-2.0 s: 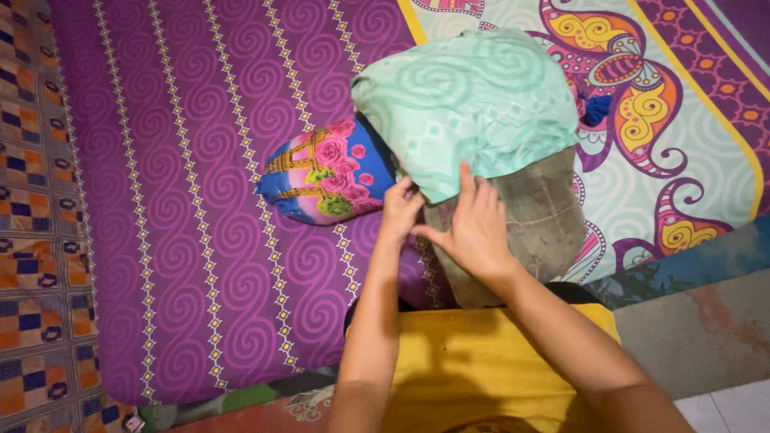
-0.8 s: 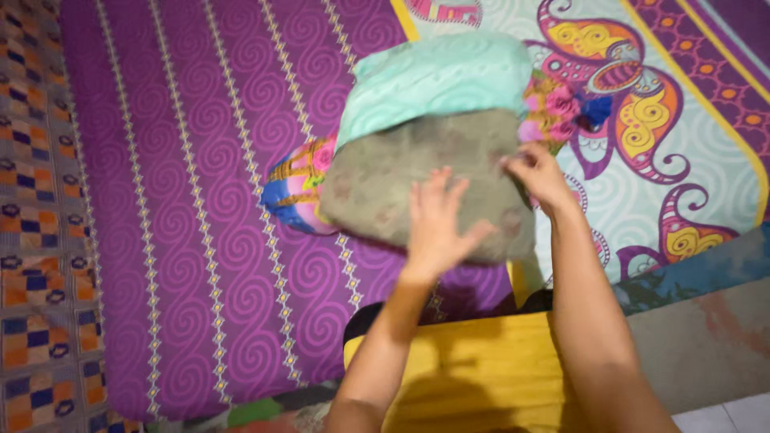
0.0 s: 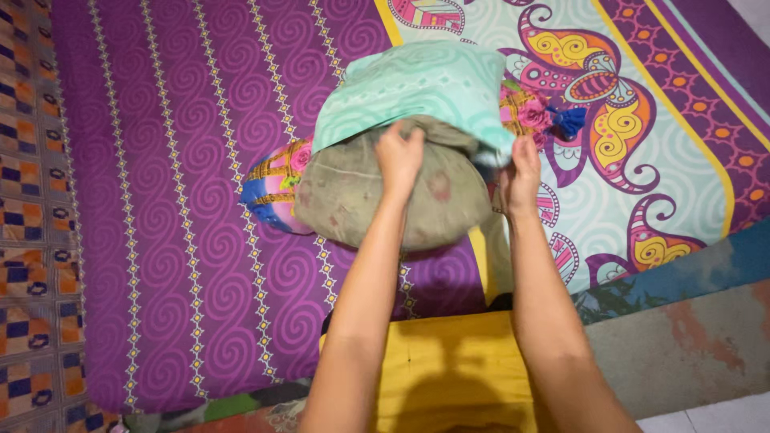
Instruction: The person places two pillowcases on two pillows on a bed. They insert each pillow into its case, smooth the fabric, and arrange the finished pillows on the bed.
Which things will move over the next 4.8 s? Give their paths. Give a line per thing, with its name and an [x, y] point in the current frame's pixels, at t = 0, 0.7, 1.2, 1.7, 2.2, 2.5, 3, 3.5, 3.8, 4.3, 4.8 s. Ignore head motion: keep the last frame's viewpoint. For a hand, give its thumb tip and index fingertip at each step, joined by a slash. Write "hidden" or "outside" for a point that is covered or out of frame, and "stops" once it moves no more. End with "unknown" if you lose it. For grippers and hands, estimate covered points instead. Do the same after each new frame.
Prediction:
mint green swirl pillowcase: [415, 87] [426, 96] [442, 134] [429, 100] [444, 117] [445, 116] [438, 21] [443, 170] [438, 152] [458, 152] [446, 158]
olive floral pillow: [391, 186] [407, 189] [455, 239] [437, 190] [454, 197] [450, 196] [443, 75] [457, 246] [446, 235] [471, 210] [465, 223]
left hand: [424, 132]/[410, 122] [361, 124]/[359, 113] [368, 235]/[355, 207] [335, 164]/[337, 161] [342, 183]/[337, 162] [322, 192]/[313, 178] [259, 75]/[259, 62] [330, 242]/[325, 234] [374, 239]/[362, 233] [355, 251]/[358, 248] [398, 290]/[409, 285]
right hand: [500, 144]/[497, 146] [478, 224]/[476, 161] [510, 200]/[541, 169] [514, 165]/[517, 161] [560, 164]/[561, 157] [591, 164]/[598, 158] [632, 27]/[640, 12] [566, 231]/[574, 226] [524, 239]/[544, 220] [543, 204]/[536, 169] [552, 223]/[550, 210]

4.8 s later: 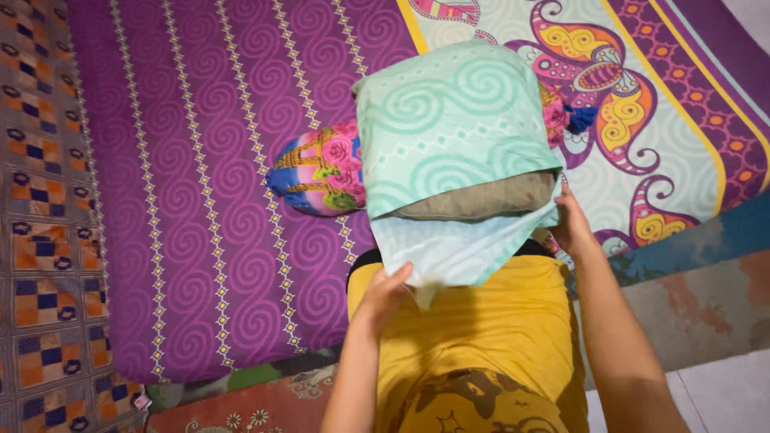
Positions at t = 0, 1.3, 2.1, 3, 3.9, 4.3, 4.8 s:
mint green swirl pillowcase: [455, 132] [444, 138] [515, 85] [446, 91] [459, 219] [472, 229] [471, 233]
left hand: [407, 265]/[417, 261] [374, 177]/[352, 177] [329, 136]/[321, 134] [333, 130]/[320, 117] [338, 257]/[337, 260] [342, 295]/[334, 290] [362, 308]/[351, 292]
right hand: [558, 199]/[556, 186] [518, 172]/[527, 152] [572, 101]/[583, 67] [545, 87]/[555, 70] [602, 164]/[608, 164] [628, 208]/[633, 210] [613, 210]/[619, 212]

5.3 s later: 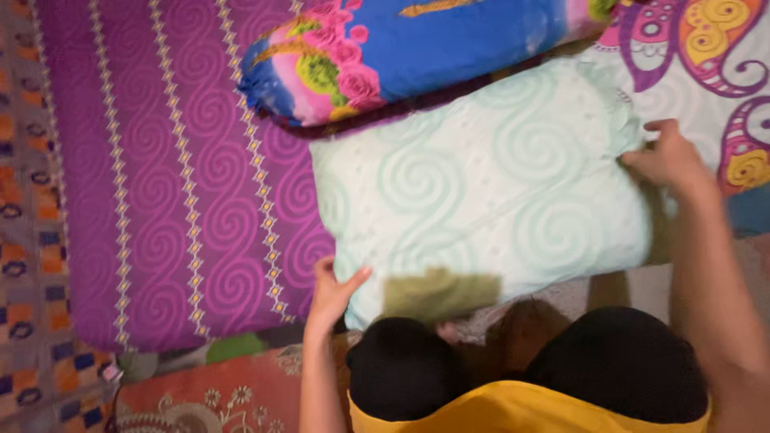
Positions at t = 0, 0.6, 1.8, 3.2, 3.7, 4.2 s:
mint green swirl pillowcase: [481, 192] [471, 190] [502, 88] [457, 169] [475, 170] [476, 165]
left hand: [370, 266]/[341, 251] [345, 180]/[312, 178] [292, 208]/[252, 174] [589, 154]/[602, 142] [560, 76]/[563, 74] [557, 65]/[562, 63]
right hand: [616, 154]/[655, 118] [612, 104]/[629, 106] [698, 97]/[701, 70] [583, 179]/[564, 181] [603, 202]/[604, 206] [547, 79]/[534, 89]

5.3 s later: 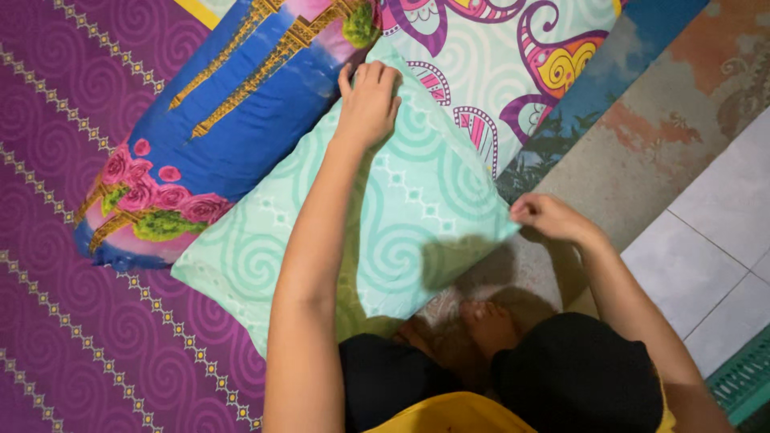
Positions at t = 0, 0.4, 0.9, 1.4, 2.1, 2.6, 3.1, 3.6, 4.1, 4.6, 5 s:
mint green swirl pillowcase: [355, 223] [353, 221] [344, 131] [392, 194] [416, 195] [247, 241] [151, 331] [206, 275] [133, 289] [95, 262] [91, 270]
left hand: [397, 101]/[394, 80] [261, 225]/[238, 201] [154, 334]/[107, 314] [331, 308]/[323, 307] [297, 270]/[288, 265] outside/[165, 421] [169, 430]/[206, 423] [128, 380]/[138, 387] [33, 399]/[15, 392] [68, 387]/[86, 406] [54, 400]/[61, 398]
right hand: [508, 217]/[510, 215] [410, 122]/[424, 92] [504, 20]/outside [526, 111]/[519, 110] [490, 159]/[487, 131] [236, 227]/[199, 187] [131, 297]/[112, 272] [194, 285]/[199, 246] [107, 282]/[99, 258] [130, 280]/[146, 243] [109, 295]/[123, 278]

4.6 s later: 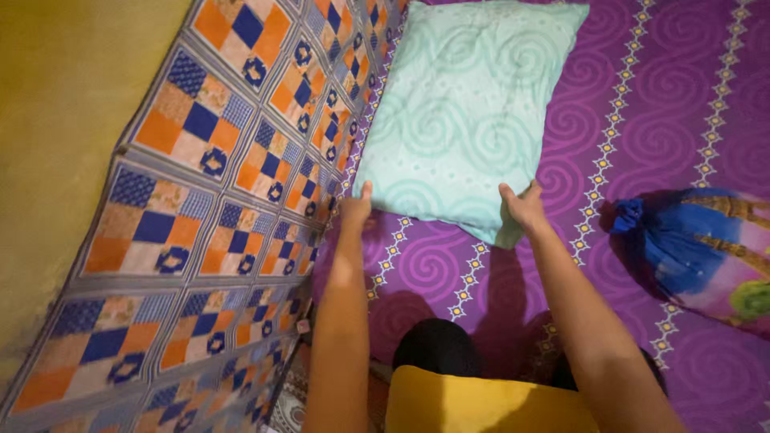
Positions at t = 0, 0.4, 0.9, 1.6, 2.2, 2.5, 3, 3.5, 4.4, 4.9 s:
mint green swirl pillowcase: [463, 114] [464, 121] [470, 131] [442, 147] [426, 281] stops
left hand: [371, 180]/[347, 193] [373, 189]/[363, 181] [378, 194]/[356, 193] [467, 220]/[450, 185] outside outside unknown
right hand: [499, 187]/[538, 179] [504, 197]/[511, 189] [507, 209]/[526, 214] [509, 248]/[527, 221] outside outside unknown

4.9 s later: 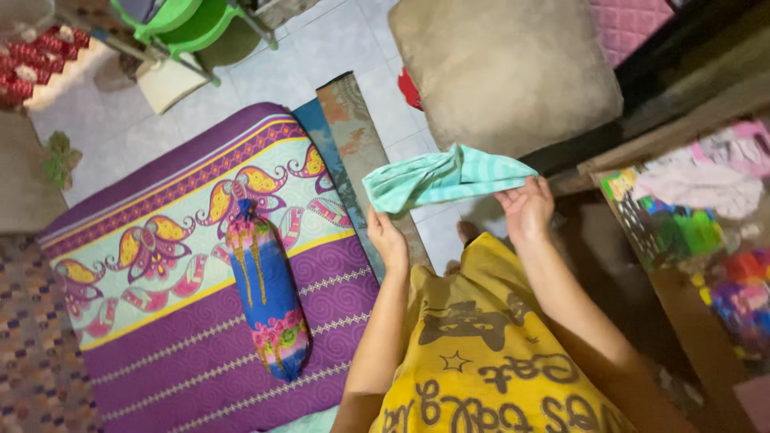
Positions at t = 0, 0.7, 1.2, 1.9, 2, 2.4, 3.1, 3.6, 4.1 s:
mint green swirl pillowcase: [445, 178] [494, 154] [502, 159] [365, 289] [355, 311] [290, 354] [242, 362] [253, 366] [261, 337]
large tan pillow: [505, 70] [539, 49] [515, 62] [300, 247] [269, 286] [190, 351] [249, 301] [242, 324] [242, 324]
left hand: [380, 205]/[384, 196] [473, 170]/[467, 155] [489, 156]/[485, 150] [369, 276]/[363, 271] [358, 295]/[351, 294] [307, 345]/[301, 346] [268, 352]/[266, 351] [276, 362]/[268, 366] [313, 369]/[306, 364]
right hand: [529, 179]/[523, 172] [555, 102]/[615, 73] [545, 105]/[588, 85] [364, 231]/[375, 204] [342, 253]/[351, 227] [281, 298]/[275, 274] [294, 258]/[285, 237] [252, 325]/[249, 327] [290, 264]/[291, 267]

